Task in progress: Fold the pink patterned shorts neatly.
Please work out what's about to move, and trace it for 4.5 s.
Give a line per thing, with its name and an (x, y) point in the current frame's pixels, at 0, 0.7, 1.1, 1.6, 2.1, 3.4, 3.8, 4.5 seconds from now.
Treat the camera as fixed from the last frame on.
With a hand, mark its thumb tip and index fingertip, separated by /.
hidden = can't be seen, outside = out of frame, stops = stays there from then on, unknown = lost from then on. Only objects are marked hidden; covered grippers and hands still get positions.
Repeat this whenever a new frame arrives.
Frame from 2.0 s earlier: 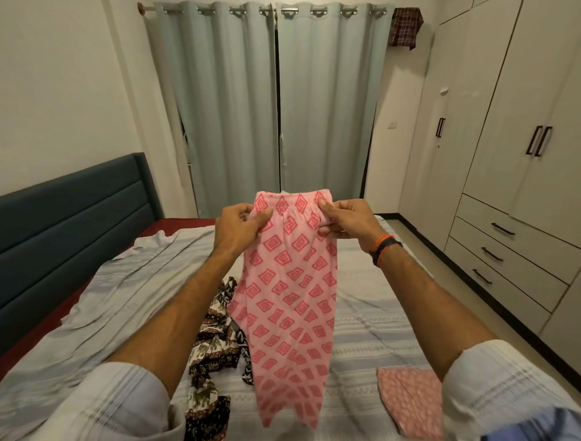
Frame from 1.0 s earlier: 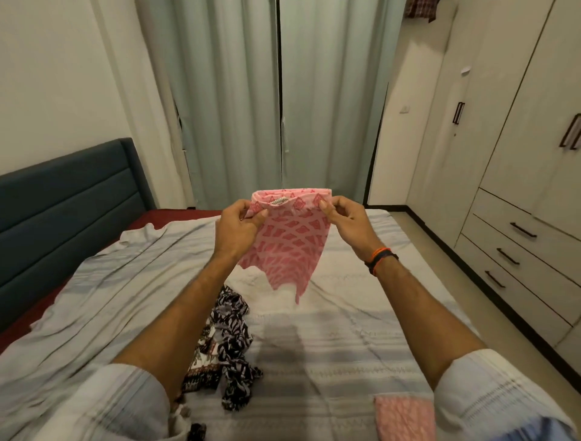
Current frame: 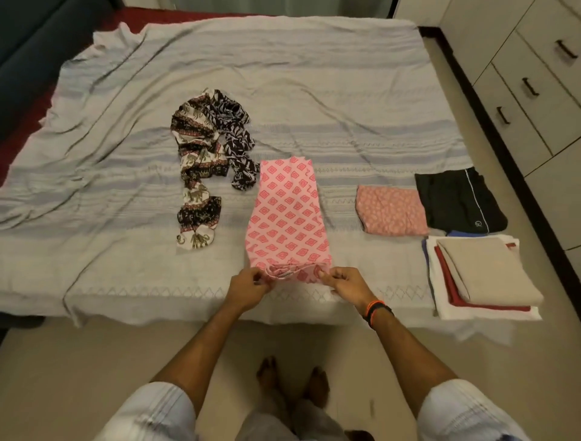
pink diamond-patterned shorts: (289, 229) (292, 228) (290, 208) (287, 212) (286, 211) (295, 238) (289, 223) (287, 223)
left hand: (275, 282)/(268, 279) (283, 274)/(276, 277) (280, 217)/(271, 218) (280, 261)/(283, 242) (268, 266)/(276, 244) (266, 269)/(274, 255) (263, 214)/(263, 211) (265, 221)/(256, 220)
right hand: (316, 273)/(333, 285) (319, 267)/(321, 273) (311, 214)/(316, 223) (300, 261)/(301, 250) (312, 264)/(305, 251) (334, 257)/(323, 251) (321, 211)/(317, 209) (309, 218)/(313, 213)

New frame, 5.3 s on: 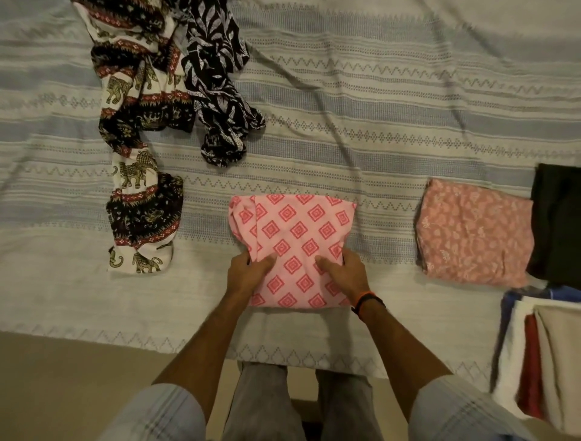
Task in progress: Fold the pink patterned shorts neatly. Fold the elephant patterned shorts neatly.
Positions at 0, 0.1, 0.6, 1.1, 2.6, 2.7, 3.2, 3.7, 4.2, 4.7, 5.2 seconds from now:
pink diamond-patterned shorts: (295, 250) (295, 251) (315, 260) (412, 264) (476, 239) (480, 241) (472, 229) stops
elephant-patterned shorts: (138, 114) (138, 114) (138, 114) (138, 114) (138, 114) (138, 114) (138, 114) (138, 114) (137, 94) (127, 87) (82, 111)
left hand: (274, 257)/(271, 252) (270, 258)/(269, 251) (283, 272)/(285, 253) (411, 284)/(408, 259) (515, 272)/(472, 236) (518, 277)/(471, 239) (385, 280)/(351, 248) (164, 257)/(153, 243) (121, 204)/(116, 198) (87, 181)/(100, 188) outside/(59, 120)
right hand: (318, 259)/(322, 252) (320, 259)/(325, 247) (357, 275)/(361, 257) (494, 293)/(500, 267) (553, 272)/(552, 251) (557, 273)/(555, 253) (448, 267)/(444, 246) (231, 239)/(238, 223) (143, 186)/(151, 172) (82, 158)/(95, 153) (18, 276)/(23, 273)

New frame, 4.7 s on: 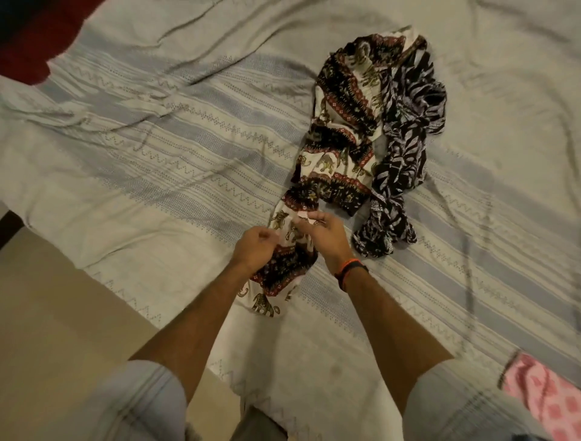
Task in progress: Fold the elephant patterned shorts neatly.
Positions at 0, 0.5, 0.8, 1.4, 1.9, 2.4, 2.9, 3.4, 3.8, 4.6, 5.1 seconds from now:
elephant-patterned shorts: (331, 168) (345, 209) (359, 287) (367, 389) (413, 418) outside outside outside outside (572, 424) outside
left hand: (280, 231)/(278, 236) (350, 206)/(358, 231) (425, 324)/(413, 277) unknown
right hand: (295, 219)/(303, 218) (324, 361)/(322, 356) outside/(378, 411) outside unknown

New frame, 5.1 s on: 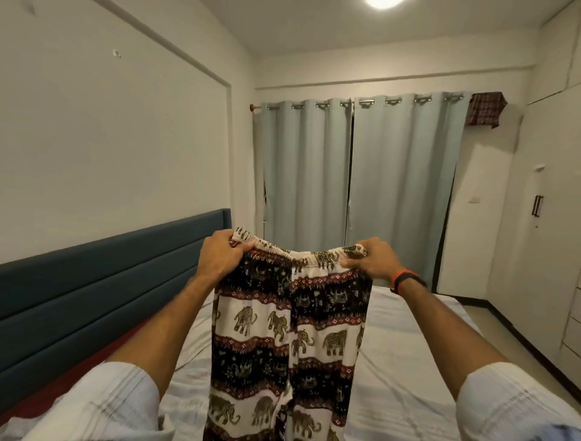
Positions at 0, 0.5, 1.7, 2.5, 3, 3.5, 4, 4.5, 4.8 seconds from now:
elephant-patterned shorts: (289, 350) (288, 304) (288, 333) (283, 346) (279, 354) (280, 351) (287, 340) (288, 310) (283, 309)
left hand: (253, 239)/(246, 244) (248, 178)/(237, 180) (265, 239)/(261, 246) (288, 249)/(282, 247) (280, 257)/(281, 244) (268, 265)/(260, 255) (272, 241)/(263, 246) (269, 200)/(266, 205) (275, 194)/(270, 206)
right hand: (339, 262)/(350, 264) (341, 188)/(346, 198) (316, 236)/(322, 239) (289, 246)/(286, 243) (279, 256)/(283, 247) (303, 245)/(302, 238) (323, 229)/(319, 231) (332, 194)/(331, 202) (335, 196)/(333, 203)

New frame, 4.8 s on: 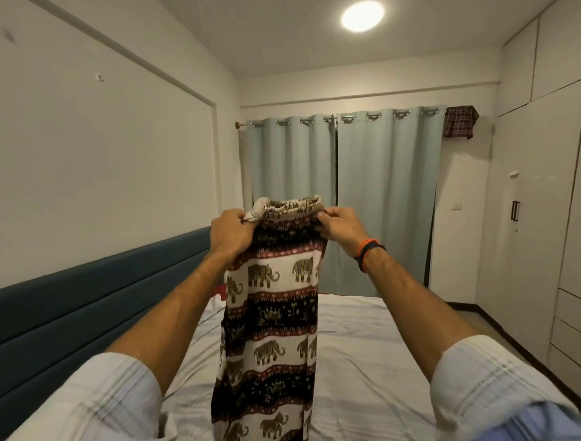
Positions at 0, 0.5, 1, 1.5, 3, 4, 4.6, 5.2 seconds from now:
elephant-patterned shorts: (271, 332) (276, 336) (307, 348) (318, 330) outside outside outside outside
left hand: (259, 214)/(253, 227) (263, 225)/(258, 233) (282, 236)/(277, 234) (295, 233)/(290, 239) outside outside outside outside
right hand: (318, 214)/(317, 221) (325, 221)/(322, 226) (346, 225)/(343, 229) (346, 228)/(346, 234) outside outside outside outside

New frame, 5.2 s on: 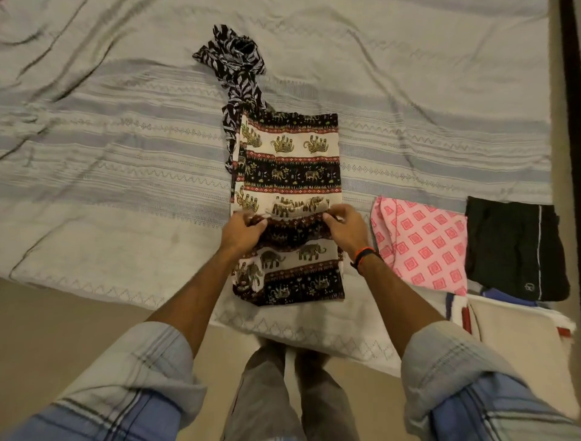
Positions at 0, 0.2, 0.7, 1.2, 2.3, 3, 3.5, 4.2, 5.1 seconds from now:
elephant-patterned shorts: (288, 209) (288, 206) (288, 202) (286, 203) (284, 224) (308, 314) (309, 292) (295, 233) (294, 219)
left hand: (266, 222)/(256, 218) (275, 244)/(256, 222) (261, 289)/(249, 271) (239, 284)/(226, 284) (229, 295)/(220, 283) (242, 384)/(248, 359) (242, 339)/(240, 313) (248, 220)/(243, 206) (260, 218)/(236, 212)
right hand: (325, 215)/(329, 211) (315, 234)/(323, 220) (319, 286)/(330, 268) (337, 286)/(344, 290) (353, 295)/(349, 284) (376, 367)/(376, 359) (381, 310)/(381, 302) (349, 204)/(350, 203) (328, 214)/(349, 203)

